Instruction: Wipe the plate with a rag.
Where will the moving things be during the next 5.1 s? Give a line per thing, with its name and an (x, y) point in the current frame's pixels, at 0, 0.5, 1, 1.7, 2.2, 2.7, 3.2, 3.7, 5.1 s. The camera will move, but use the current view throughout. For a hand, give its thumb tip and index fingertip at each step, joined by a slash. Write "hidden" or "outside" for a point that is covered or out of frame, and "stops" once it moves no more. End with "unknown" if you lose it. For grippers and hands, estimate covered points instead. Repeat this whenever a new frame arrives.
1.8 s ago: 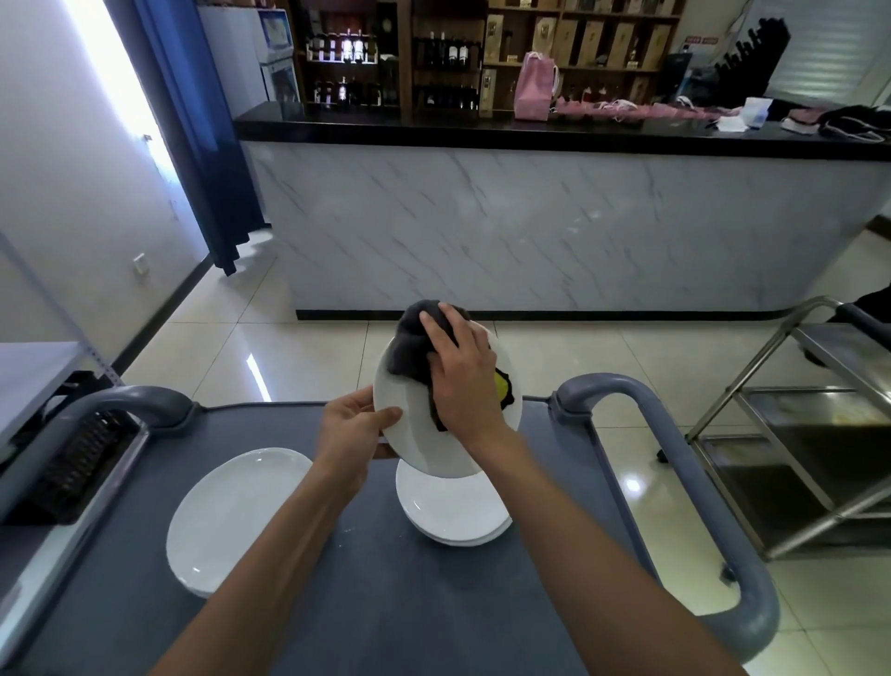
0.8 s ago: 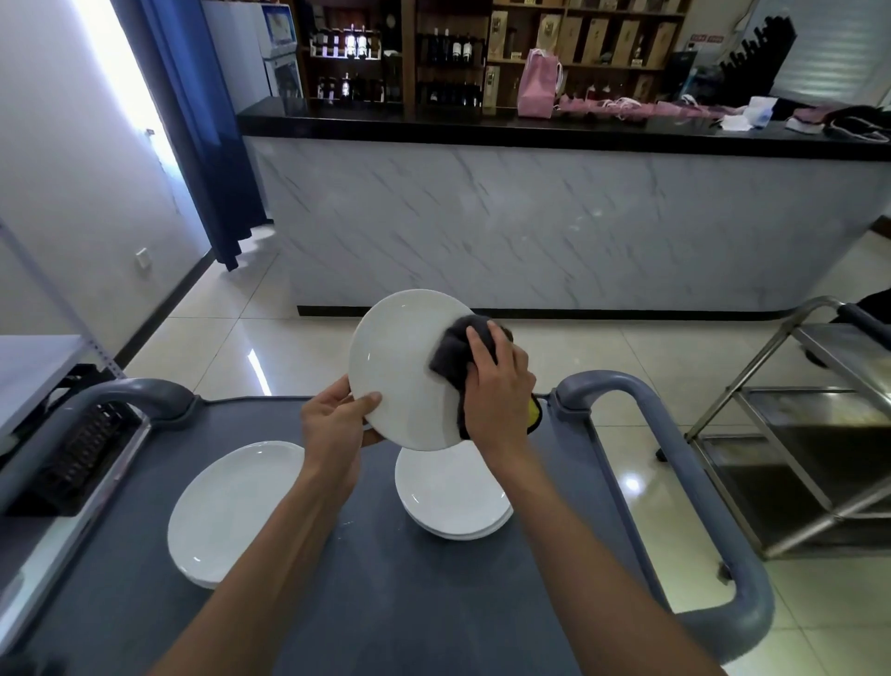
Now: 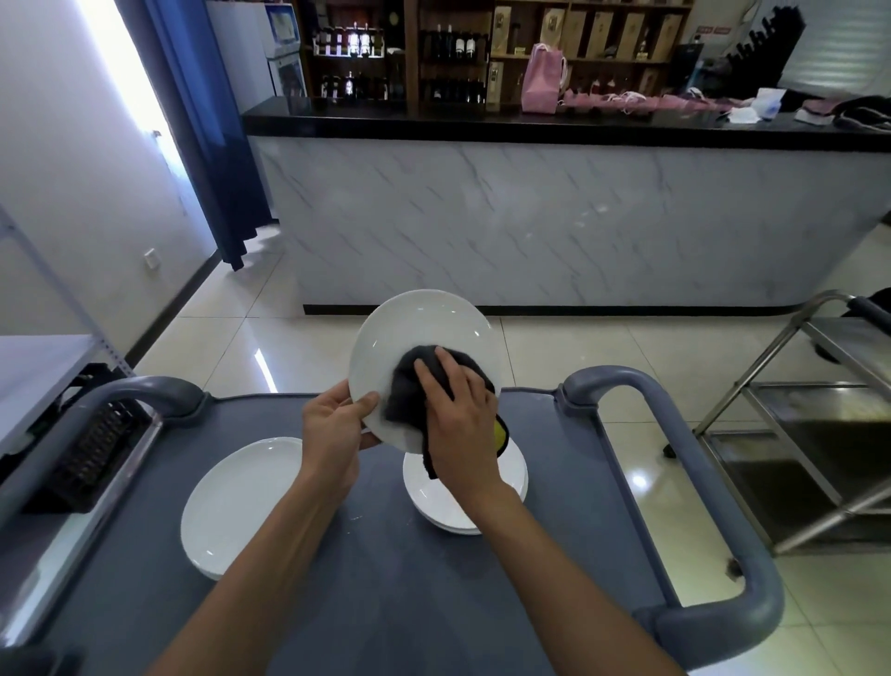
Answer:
white round plate: (425, 371) (430, 401) (394, 378) (393, 397) (390, 405) (405, 395) (392, 416) (382, 404) (416, 428)
dark gray and yellow rag: (436, 396) (471, 366) (457, 378) (457, 384) (457, 395) (461, 387) (447, 410) (439, 426) (418, 392)
left hand: (375, 395)/(380, 377) (379, 417)/(382, 393) (347, 403)/(343, 378) (342, 405)/(344, 384) (340, 411)/(342, 390) (321, 372)/(364, 392) (356, 415)/(378, 419) (335, 404)/(347, 400) (391, 427)/(386, 391)
right hand: (435, 403)/(424, 364) (473, 362)/(470, 328) (466, 371)/(477, 332) (454, 382)/(469, 334) (455, 391)/(466, 344) (468, 393)/(473, 346) (456, 416)/(446, 378) (452, 432)/(428, 406) (418, 378)/(413, 343)

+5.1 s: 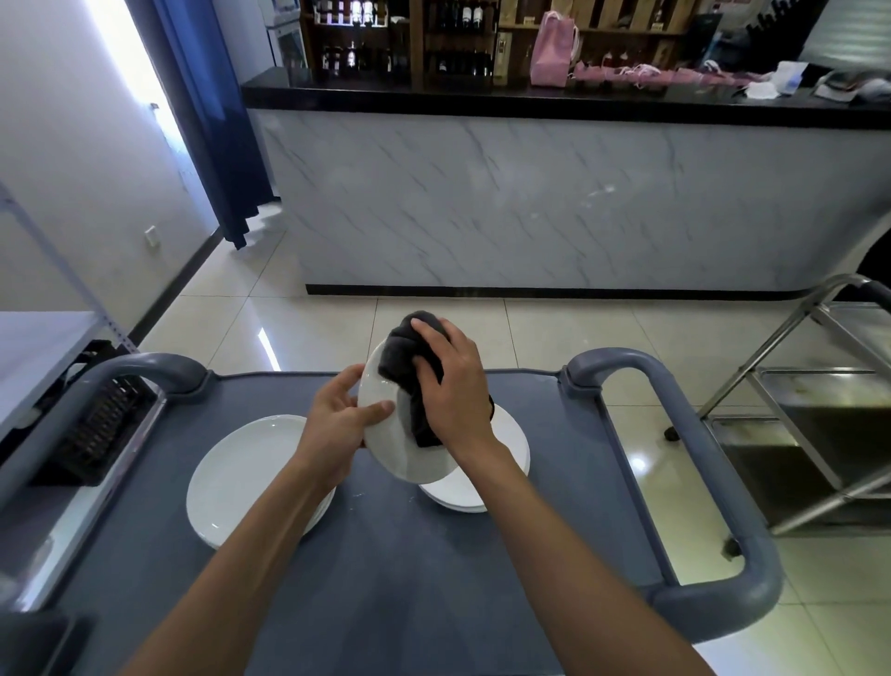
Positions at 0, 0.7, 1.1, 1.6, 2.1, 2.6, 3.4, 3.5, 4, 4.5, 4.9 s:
white round plate: (419, 407) (416, 399) (425, 390) (390, 346) (391, 348) (401, 358) (433, 413) (440, 415) (487, 389) (466, 414) (466, 433)
dark gray and yellow rag: (420, 371) (411, 364) (456, 360) (452, 370) (395, 400) (451, 373) (453, 398) (464, 403) (541, 416) (571, 442) (561, 454)
left hand: (393, 406)/(389, 369) (401, 395)/(403, 359) (400, 389)/(395, 354) (354, 358)/(348, 328) (353, 365)/(347, 338) (365, 365)/(360, 338) (409, 402)/(412, 375) (419, 402)/(418, 376) (441, 410)/(467, 384) (436, 454)/(478, 436) (440, 477)/(474, 465)
right hand: (421, 357)/(417, 321) (415, 345)/(409, 313) (459, 330)/(464, 307) (456, 354)/(466, 323) (393, 396)/(397, 355) (452, 360)/(461, 327) (451, 389)/(460, 344) (462, 395)/(471, 350) (545, 412)/(557, 368) (575, 435)/(590, 393) (566, 446)/(579, 406)

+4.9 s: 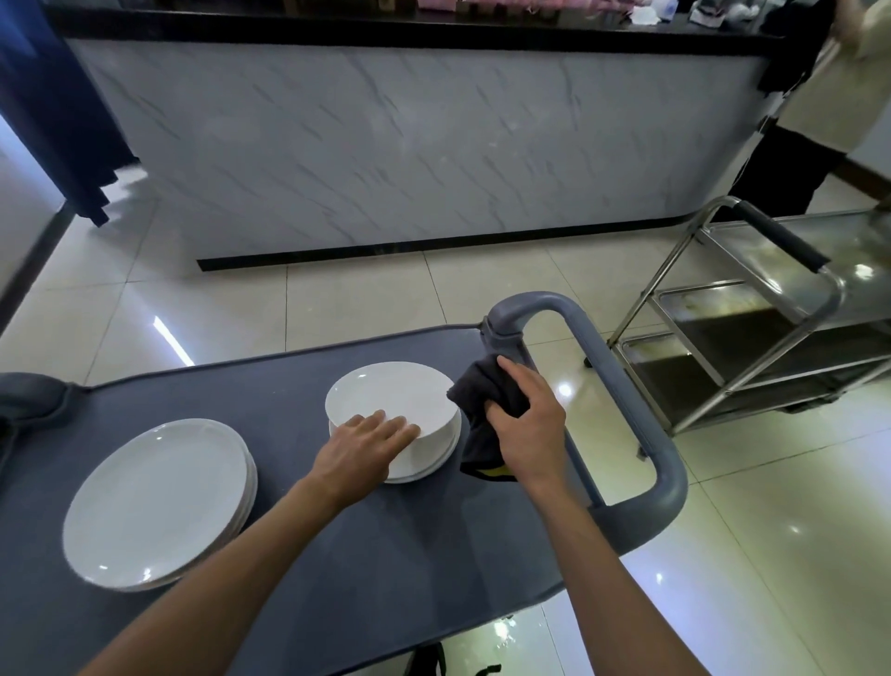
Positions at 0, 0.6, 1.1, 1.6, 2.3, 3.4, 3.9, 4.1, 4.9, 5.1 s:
white round plate: (154, 502) (154, 502) (154, 502) (154, 502) (154, 502) (158, 499) (152, 505) (146, 507) (132, 502) (149, 480)
dark gray and yellow rag: (487, 411) (473, 436) (462, 444) (438, 440) (270, 457) (176, 504) (148, 526) (143, 527) (121, 541) (145, 500)
left hand: (369, 455)/(403, 436) (387, 482)/(408, 459) (385, 479)/(403, 464) (381, 479)/(383, 460) (185, 503)/(183, 477) (108, 516)/(78, 504) (72, 516)/(70, 512) (61, 526)/(66, 515) (60, 525)/(76, 498) (79, 513)/(98, 484)
right hand: (491, 403)/(499, 360) (477, 429)/(481, 387) (466, 440)/(468, 396) (441, 436)/(441, 393) (272, 452)/(259, 406) (185, 500)/(167, 454) (151, 523)/(150, 478) (153, 548)/(155, 485) (134, 552)/(122, 501) (159, 507)/(146, 459)

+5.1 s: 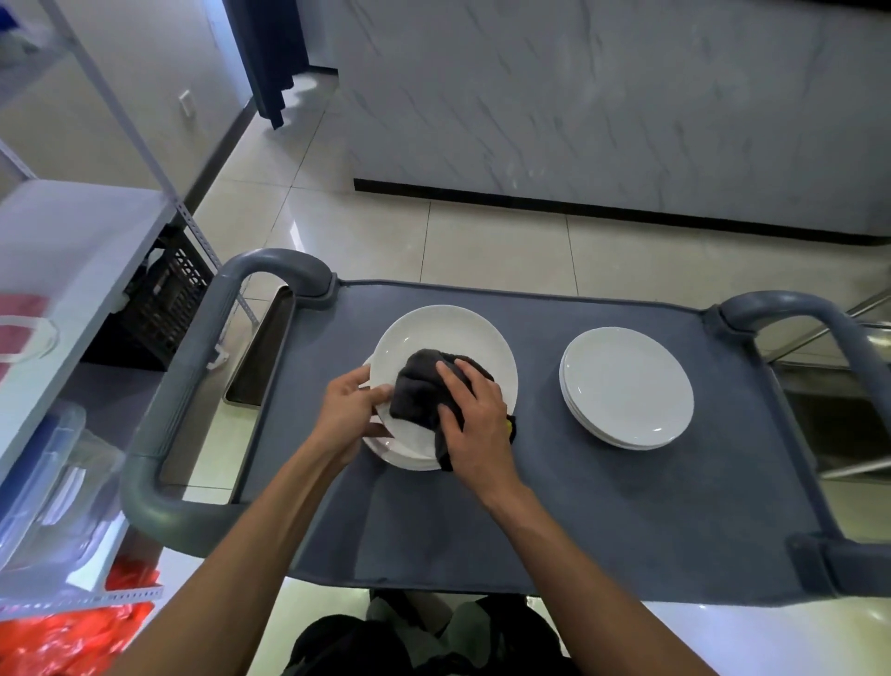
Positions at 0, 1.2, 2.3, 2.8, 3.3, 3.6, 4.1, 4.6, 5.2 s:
white round plate: (443, 381) (566, 317) (611, 295) (642, 285) (629, 290) (637, 294) (658, 288) (626, 211) (618, 165)
dark gray and yellow rag: (437, 397) (587, 282) (633, 335) (639, 350) (639, 349) (642, 329) (631, 246) (658, 185) (613, 243)
left hand: (386, 392)/(400, 372) (510, 342)/(515, 312) (553, 328)/(562, 297) (576, 318)/(581, 290) (568, 325)/(558, 291) (571, 319)/(566, 285) (578, 300)/(595, 267) (545, 242)/(557, 202) (535, 209)/(547, 161)
right hand: (446, 407)/(444, 362) (602, 287)/(603, 243) (646, 343)/(647, 301) (646, 361)/(661, 316) (649, 357)/(653, 311) (650, 333)/(653, 288) (648, 243)/(647, 193) (669, 188)/(697, 130) (619, 253)/(665, 192)

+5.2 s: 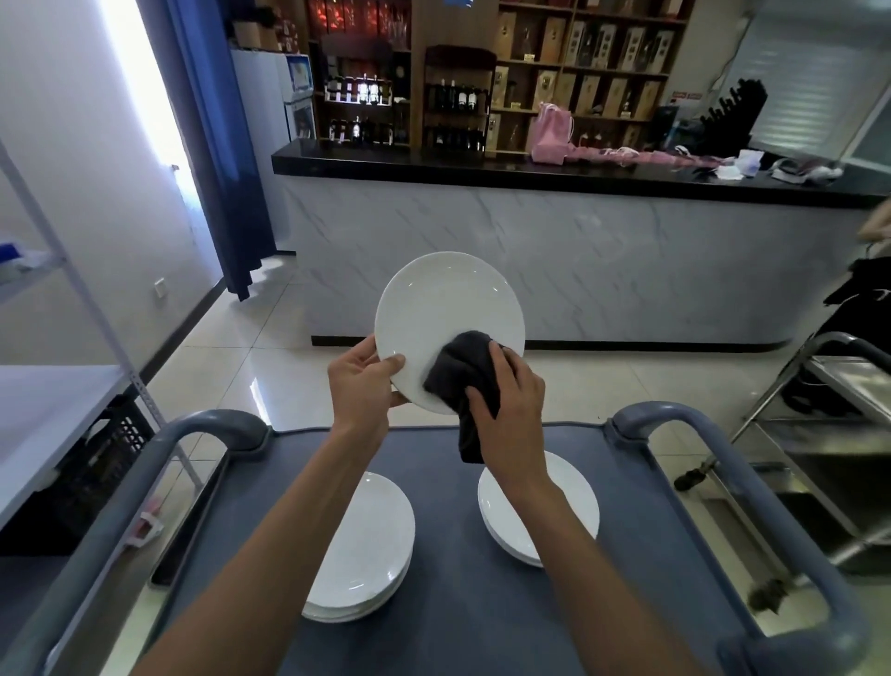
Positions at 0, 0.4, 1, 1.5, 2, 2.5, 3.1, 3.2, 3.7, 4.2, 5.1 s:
white round plate: (450, 332) (449, 350) (447, 359) (453, 375) (457, 395) (466, 425) (471, 447) (468, 449) (468, 452) (466, 430) (500, 457)
dark gray and yellow rag: (469, 382) (499, 375) (499, 367) (496, 361) (502, 388) (508, 423) (517, 450) (517, 453) (518, 469) (522, 460) (497, 427)
left hand: (402, 364)/(403, 332) (398, 374)/(400, 342) (387, 362)/(406, 333) (408, 360)/(440, 338) (413, 381)/(434, 356) (424, 413)/(444, 400) (402, 443)/(432, 482) (420, 444)/(439, 478) (423, 457)/(434, 455) (438, 444)/(433, 418) (484, 458)/(484, 429)
right hand: (476, 389)/(496, 344) (508, 377)/(527, 338) (509, 370)/(525, 328) (509, 361)/(520, 317) (513, 383)/(521, 341) (524, 422)/(522, 395) (540, 448)/(534, 422) (538, 448)/(531, 427) (537, 466)/(518, 436) (528, 460)/(535, 420) (507, 415)/(502, 384)

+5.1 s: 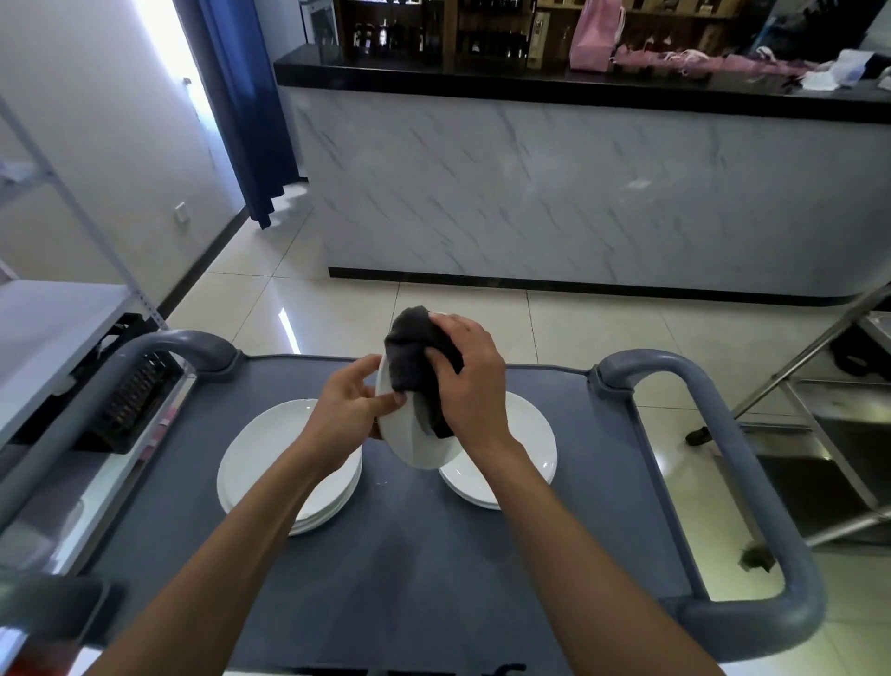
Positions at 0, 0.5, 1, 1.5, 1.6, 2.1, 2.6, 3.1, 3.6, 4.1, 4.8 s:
white round plate: (423, 394) (426, 387) (408, 352) (407, 309) (410, 312) (415, 308) (426, 319) (437, 348) (431, 366) (397, 324) (398, 296)
dark gray and yellow rag: (423, 362) (459, 338) (455, 342) (438, 350) (433, 354) (486, 334) (501, 297) (443, 286) (441, 300) (478, 329) (425, 347)
left hand: (404, 394)/(410, 363) (390, 392)/(393, 360) (369, 362)/(371, 338) (378, 327)/(375, 306) (380, 327)/(380, 307) (370, 323)/(376, 308) (376, 324)/(385, 306) (404, 345)/(409, 324) (396, 364)/(402, 342) (351, 341)/(358, 319) (362, 319)/(366, 298)
right hand: (437, 350)/(433, 316) (465, 319)/(473, 290) (454, 336)/(475, 293) (431, 357)/(449, 312) (428, 362)/(443, 316) (488, 335)/(498, 298) (504, 286)/(514, 251) (448, 285)/(437, 247) (447, 289)/(441, 257) (481, 305)/(481, 278) (426, 346)/(432, 305)

